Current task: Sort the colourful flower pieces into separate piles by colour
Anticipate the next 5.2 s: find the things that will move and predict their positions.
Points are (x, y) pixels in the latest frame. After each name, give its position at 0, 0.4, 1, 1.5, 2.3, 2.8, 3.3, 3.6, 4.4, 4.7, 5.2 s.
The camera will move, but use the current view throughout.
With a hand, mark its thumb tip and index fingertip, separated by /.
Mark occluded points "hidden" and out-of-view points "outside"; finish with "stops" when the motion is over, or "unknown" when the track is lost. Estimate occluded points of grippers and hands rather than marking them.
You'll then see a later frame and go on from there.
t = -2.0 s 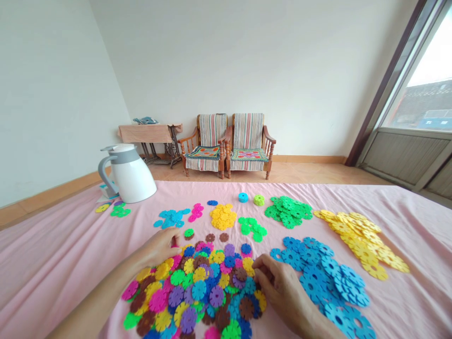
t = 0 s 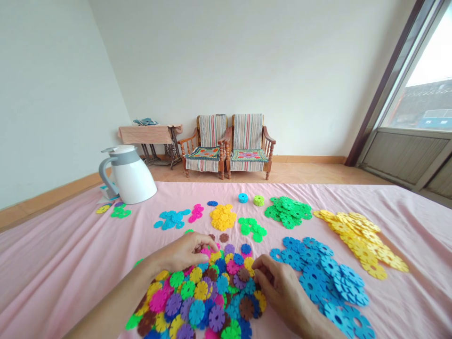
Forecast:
pink flower piece: (206, 251) (212, 247) (197, 214) hidden hidden hidden hidden hidden hidden hidden hidden
pink flower piece: hidden hidden (201, 252) (201, 250) (195, 217) hidden hidden hidden hidden hidden hidden
pink flower piece: (232, 267) (232, 267) (232, 267) (232, 267) (232, 267) (232, 267) (233, 265) (217, 239) hidden hidden hidden
left hand: (207, 260)/(218, 257) (210, 253)/(220, 249) (197, 218)/(195, 218) (198, 254)/(202, 249) (191, 220)/(193, 217) (227, 268)/(230, 261) (234, 269)/(237, 272) (212, 235)/(212, 245) (240, 265)/(251, 263) (227, 252)/(233, 253) (250, 258)/(251, 253)
right hand: (258, 271)/(254, 279) (257, 271)/(254, 279) (257, 271)/(255, 280) (257, 271)/(254, 279) (258, 272)/(255, 279) (257, 269)/(254, 277) (258, 269)/(255, 278) (259, 268)/(255, 275) (259, 274)/(245, 265) (260, 277)/(256, 290) (263, 264)/(260, 273)

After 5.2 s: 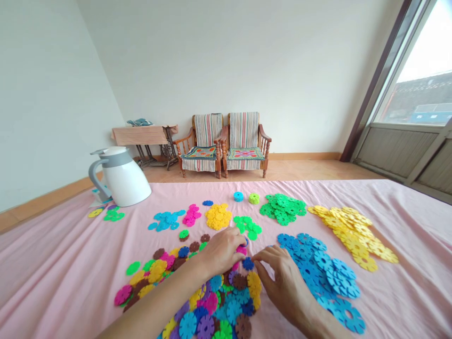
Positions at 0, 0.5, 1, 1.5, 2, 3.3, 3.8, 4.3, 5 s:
small bunch of pink flower pieces: (242, 250) (241, 251) (237, 250) (228, 262) (190, 219) hidden hidden hidden hidden
pink flower piece: hidden hidden hidden hidden hidden (181, 260) (182, 251) (183, 234) hidden
left hand: (245, 256)/(246, 251) (246, 255)/(238, 247) (237, 260)/(243, 255) (227, 266)/(234, 263) (195, 223)/(191, 223) (179, 262)/(177, 258) (184, 250)/(183, 247) (186, 243)/(187, 243) (193, 251)/(199, 255)
right hand: (257, 262)/(254, 271) (257, 262)/(255, 274) (259, 262)/(255, 274) (258, 262)/(256, 276) (257, 263)/(257, 280) (255, 263)/(250, 272) stops

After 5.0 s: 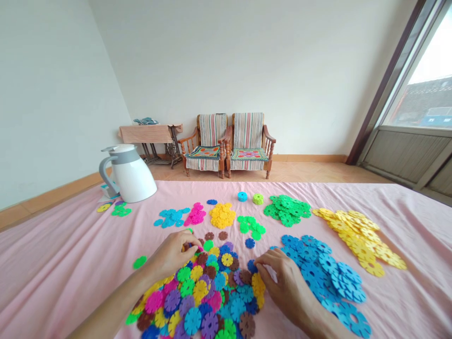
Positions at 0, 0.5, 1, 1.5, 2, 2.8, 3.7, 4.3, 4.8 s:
pink flower piece: (197, 248) (198, 238) hidden hidden hidden hidden hidden hidden hidden
pink flower piece: hidden hidden hidden (199, 265) (201, 264) (194, 235) hidden hidden hidden
left hand: (197, 247)/(204, 252) (197, 236)/(199, 238) (197, 239)/(199, 239) (204, 268)/(208, 262) (200, 269)/(215, 264) (196, 235)/(194, 235) (168, 256)/(174, 252) (173, 258)/(183, 249) (183, 250)/(188, 250)
right hand: (259, 262)/(253, 272) (260, 264)/(254, 273) (260, 263)/(254, 274) (259, 263)/(256, 276) (260, 263)/(260, 280) (260, 263)/(261, 282) (260, 264)/(254, 273) (259, 263)/(254, 273) (260, 263)/(257, 277)

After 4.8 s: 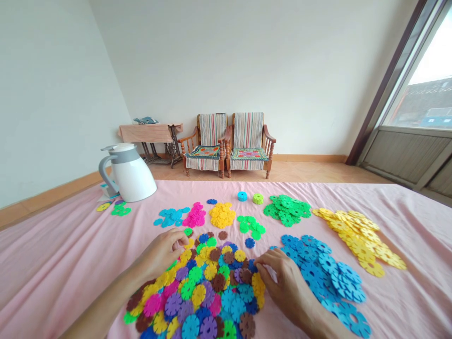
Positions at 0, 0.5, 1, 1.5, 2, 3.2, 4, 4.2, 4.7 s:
pink flower piece: (176, 251) (178, 252) (187, 222) hidden hidden hidden hidden hidden hidden
pink flower piece: hidden hidden hidden (129, 287) (165, 269) hidden hidden hidden hidden
pink flower piece: hidden hidden hidden hidden hidden hidden (184, 254) (184, 254) (189, 271)
left hand: (183, 249)/(188, 249) (175, 258)/(179, 251) (187, 223)/(184, 220) (127, 306)/(153, 262) (173, 276)/(187, 257) (223, 313)/(232, 269) (173, 255)/(176, 249) (178, 262)/(183, 256) (190, 275)/(202, 263)
right hand: (260, 263)/(257, 277) (261, 263)/(262, 282) (260, 262)/(256, 274) (257, 262)/(254, 274) (259, 262)/(255, 274) (244, 303)/(230, 277) (217, 261)/(213, 265) (216, 267)/(213, 265) (224, 272)/(217, 267)

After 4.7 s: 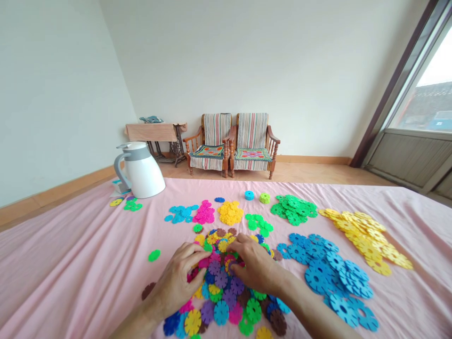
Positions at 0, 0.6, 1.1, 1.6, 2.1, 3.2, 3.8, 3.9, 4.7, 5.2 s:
pink flower piece: (202, 263) (191, 258) (189, 251) (189, 247) (190, 247) (191, 248) (190, 253) (190, 252) (197, 226) hidden
pink flower piece: hidden hidden hidden (217, 257) (225, 242) (213, 240) (213, 238) (212, 238) (214, 221) hidden
left hand: (204, 266)/(215, 256) (200, 257)/(201, 259) (195, 250)/(196, 249) (189, 246)/(192, 240) (190, 246)/(192, 243) (190, 247)/(194, 242) (196, 252)/(199, 248) (196, 252)/(199, 249) (201, 218)/(197, 227) (193, 234)/(199, 232)
right hand: (236, 265)/(229, 260) (241, 269)/(246, 265) (233, 265)/(236, 264) (225, 263)/(213, 261) (226, 246)/(228, 245) (217, 254)/(215, 255) (216, 240)/(215, 239) (216, 241)/(215, 241) (216, 223)/(218, 227) (227, 230)/(222, 233)

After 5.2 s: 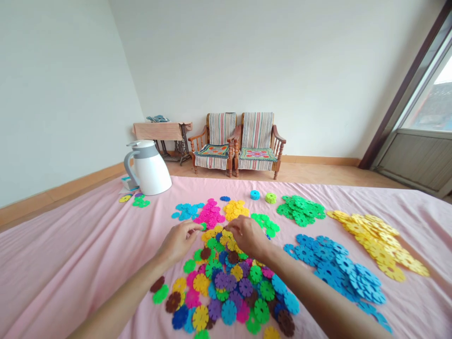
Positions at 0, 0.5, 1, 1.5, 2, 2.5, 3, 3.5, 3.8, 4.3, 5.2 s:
brown flower piece: (228, 227) (228, 227) (228, 227) (228, 227) (228, 228) (228, 226) (235, 227) (197, 228) (173, 229) stops
brown flower piece: (238, 230) (238, 230) (238, 230) (238, 230) (238, 230) (238, 230) (237, 230) (197, 232) (172, 233) stops
green flower piece: hidden hidden hidden hidden (253, 234) (253, 234) (253, 233) (274, 230) hidden hidden hidden
left hand: (199, 231)/(205, 230) (203, 244)/(215, 244) (197, 238)/(206, 234) (223, 224)/(228, 228) (229, 231)/(233, 236) (227, 225)/(233, 230) (236, 232)/(240, 229) (202, 226)/(199, 224) (171, 230)/(168, 227) (167, 249)/(159, 247) (219, 232)/(225, 232)
right hand: (232, 228)/(228, 231) (245, 268)/(235, 264) (262, 255)/(255, 258) (271, 248)/(264, 252) (273, 248)/(266, 251) (269, 243)/(260, 243) (255, 236)/(252, 231) (277, 236)/(273, 232) (281, 236)/(277, 234) (286, 233)/(281, 232) (287, 234)/(282, 235)

